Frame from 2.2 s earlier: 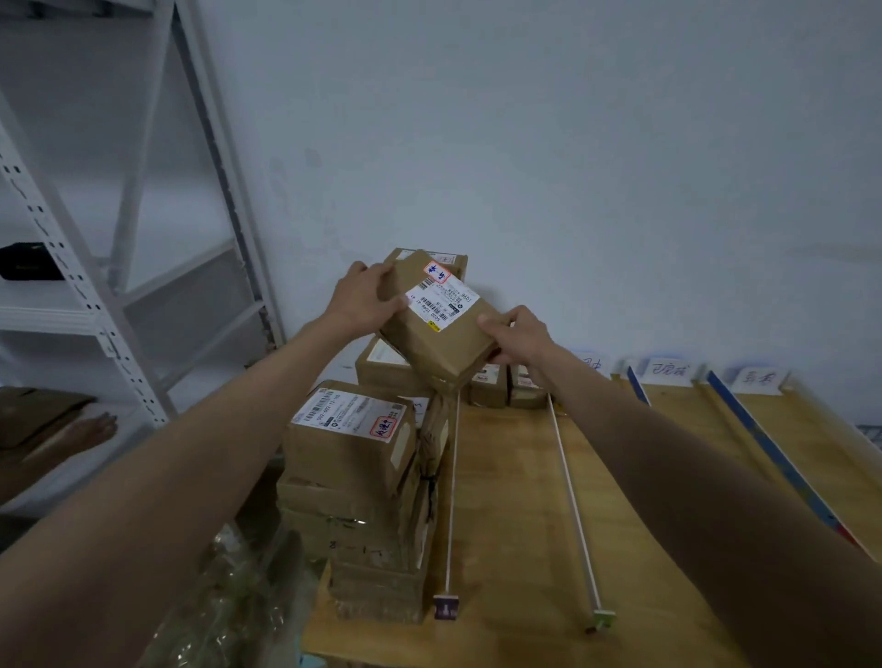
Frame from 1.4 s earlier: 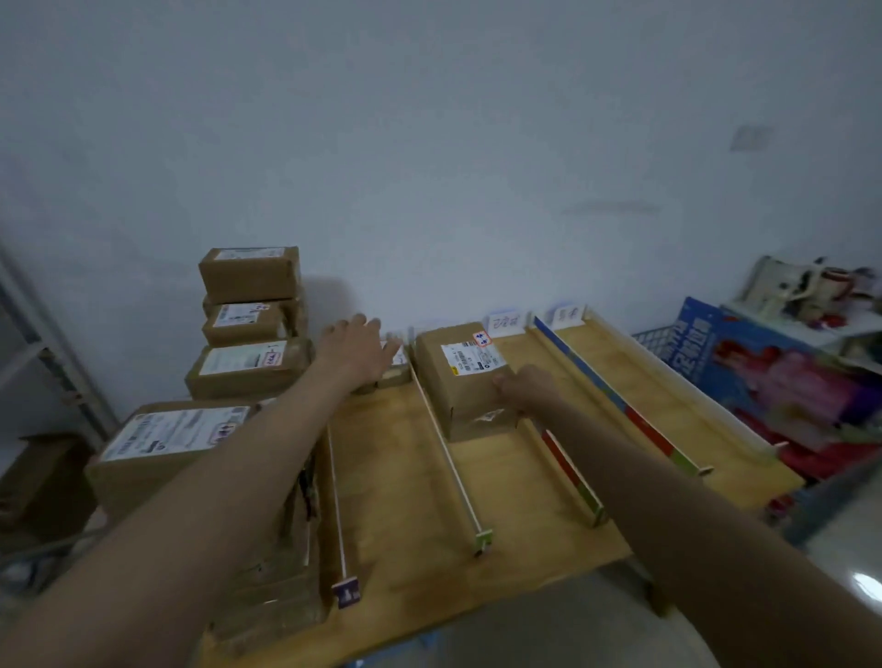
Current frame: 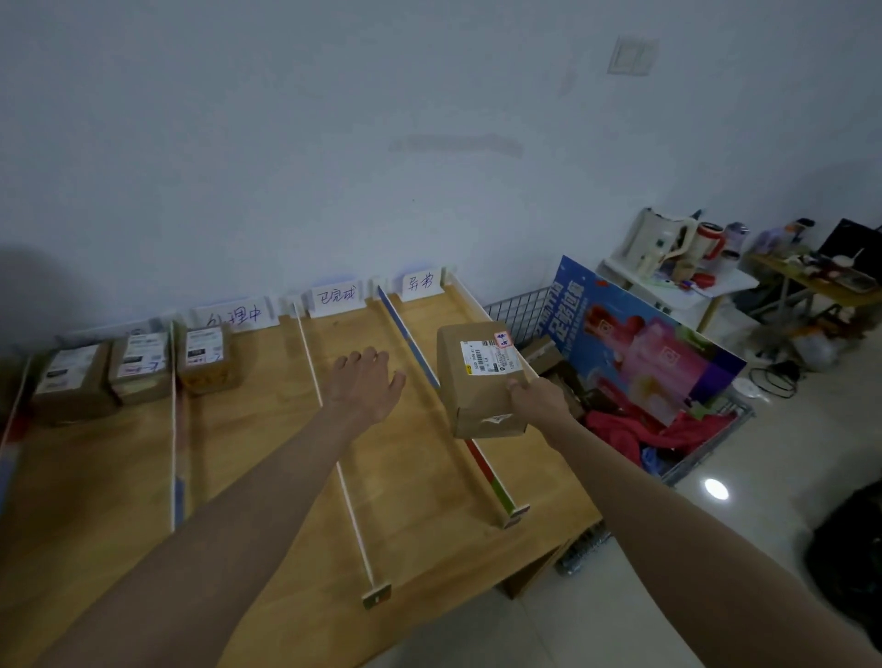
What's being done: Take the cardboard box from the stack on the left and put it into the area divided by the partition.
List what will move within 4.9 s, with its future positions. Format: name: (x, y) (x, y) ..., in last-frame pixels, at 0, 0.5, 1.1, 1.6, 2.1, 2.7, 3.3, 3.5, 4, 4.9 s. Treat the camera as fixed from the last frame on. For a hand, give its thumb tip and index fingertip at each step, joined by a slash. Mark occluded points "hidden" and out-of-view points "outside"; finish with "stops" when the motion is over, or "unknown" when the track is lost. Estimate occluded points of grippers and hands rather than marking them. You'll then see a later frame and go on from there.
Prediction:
wide cardboard box with yellow-marked label: (481, 379) (480, 340) (443, 326) (418, 321) (417, 314) (426, 311) stops
left hand: (401, 369)/(383, 360) (409, 336)/(392, 332) (408, 324)/(390, 323) (394, 332)/(376, 332) (402, 322)/(384, 322) (349, 308)/(324, 304) (67, 466)/(5, 458) outside outside outside
right hand: (516, 377)/(528, 387) (504, 332)/(514, 343) (464, 315)/(470, 325) (439, 312)/(448, 319) (445, 305)/(452, 307) (400, 285)/(399, 272) (206, 381)/(211, 362) (89, 424)/(108, 396) outside outside

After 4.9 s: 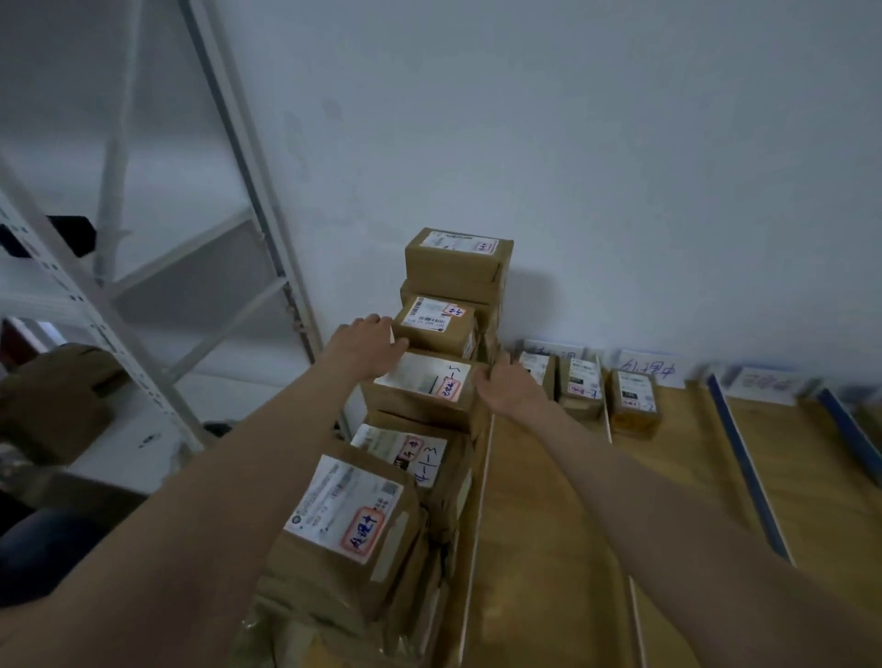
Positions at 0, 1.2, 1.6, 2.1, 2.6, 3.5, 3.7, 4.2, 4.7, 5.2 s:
tall cardboard box with pale label marked 5: (425, 386) (522, 400) (639, 472) (817, 591) outside outside (849, 465) (779, 422) (763, 414) (768, 417)
left hand: (405, 336)/(387, 321) (508, 365)/(484, 328) (617, 406)/(589, 355) (722, 500)/(684, 446) outside/(842, 529) (829, 464)/(791, 437) (804, 456)/(767, 433) (757, 446)/(726, 429) (752, 445)/(721, 428) (777, 428)/(742, 409)
right hand: (476, 364)/(498, 354) (568, 405)/(575, 412) (689, 482)/(698, 500) outside outside outside (880, 464)/(876, 487) (800, 424)/(806, 441) (785, 417)/(791, 432) (845, 413)/(838, 423)

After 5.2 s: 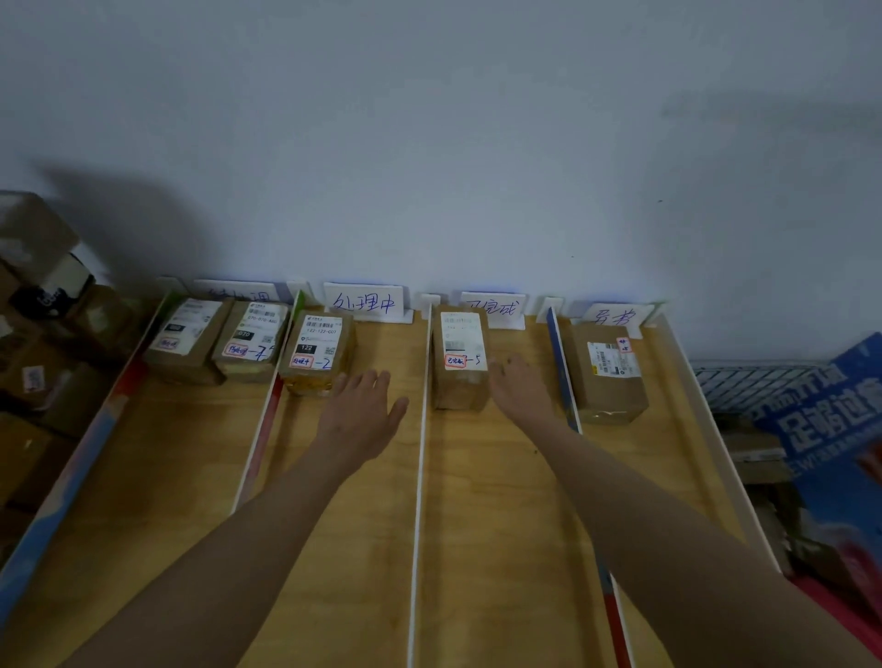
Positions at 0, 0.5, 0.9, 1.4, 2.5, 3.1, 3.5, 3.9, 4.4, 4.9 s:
cardboard box with barcode label and blank side sticker: outside outside outside outside outside hidden outside outside (325, 602) (374, 444)
left hand: (404, 394)/(385, 366) (348, 427)/(327, 389) (157, 638)/(145, 568) outside unknown
right hand: (494, 358)/(498, 367) (484, 425)/(503, 404) (342, 596)/(386, 511) outside unknown

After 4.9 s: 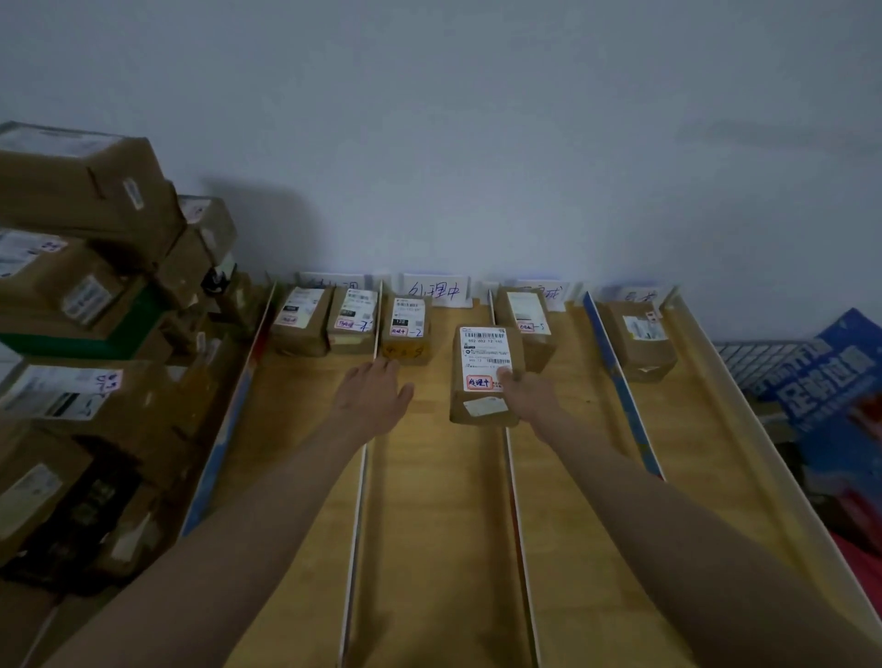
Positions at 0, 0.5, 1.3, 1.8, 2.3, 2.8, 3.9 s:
cardboard box with barcode label and blank side sticker: (485, 373) (465, 339) (453, 326) stops
left hand: (411, 379)/(396, 368) (415, 335)/(406, 322) (412, 340)/(403, 322) (394, 362)/(380, 341) (273, 540)/(254, 482) outside outside
right hand: (502, 365)/(498, 388) (474, 328)/(490, 339) (466, 316)/(474, 327) (465, 351)/(478, 328) (397, 506)/(424, 458) (63, 626)/(148, 537) outside

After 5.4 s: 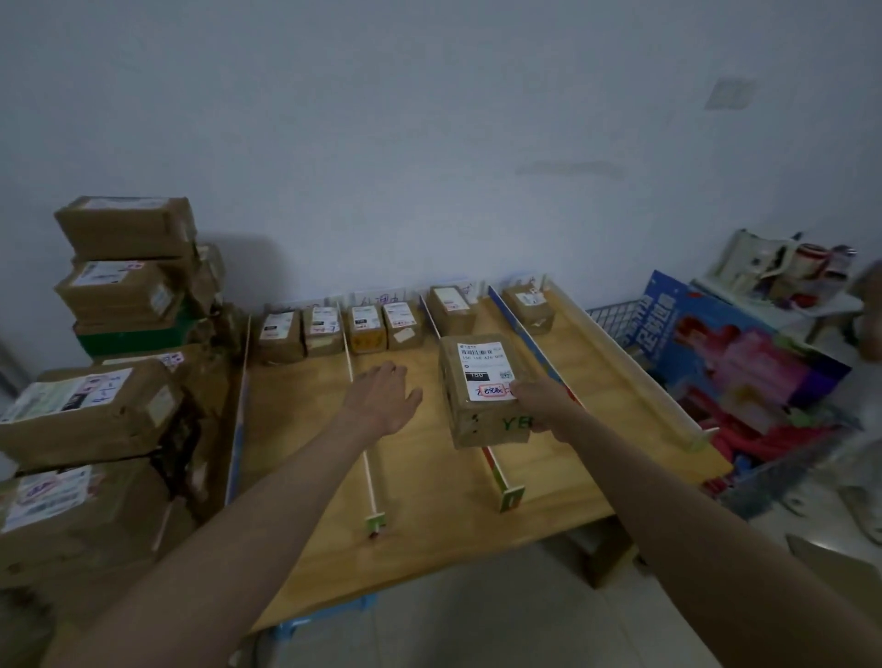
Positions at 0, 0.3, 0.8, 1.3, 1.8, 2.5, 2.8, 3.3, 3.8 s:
cardboard box with green YB lettering: (485, 390) (523, 380) (529, 349) (526, 334) (509, 320) (485, 310) (484, 309) (493, 299) (493, 299)
left hand: (421, 385)/(402, 368) (473, 377)/(452, 364) (479, 339)/(461, 335) (482, 325)/(466, 323) (483, 309)/(470, 310) (462, 314)/(459, 298) (459, 314)/(458, 297) (469, 290)/(458, 281) (424, 283)/(401, 290)
right hand: (514, 383)/(514, 398) (560, 372)/(557, 384) (556, 332)/(553, 346) (549, 314)/(549, 330) (528, 303)/(527, 316) (499, 303)/(505, 313) (500, 309)/(504, 312) (503, 274)/(504, 276) (451, 275)/(446, 267)

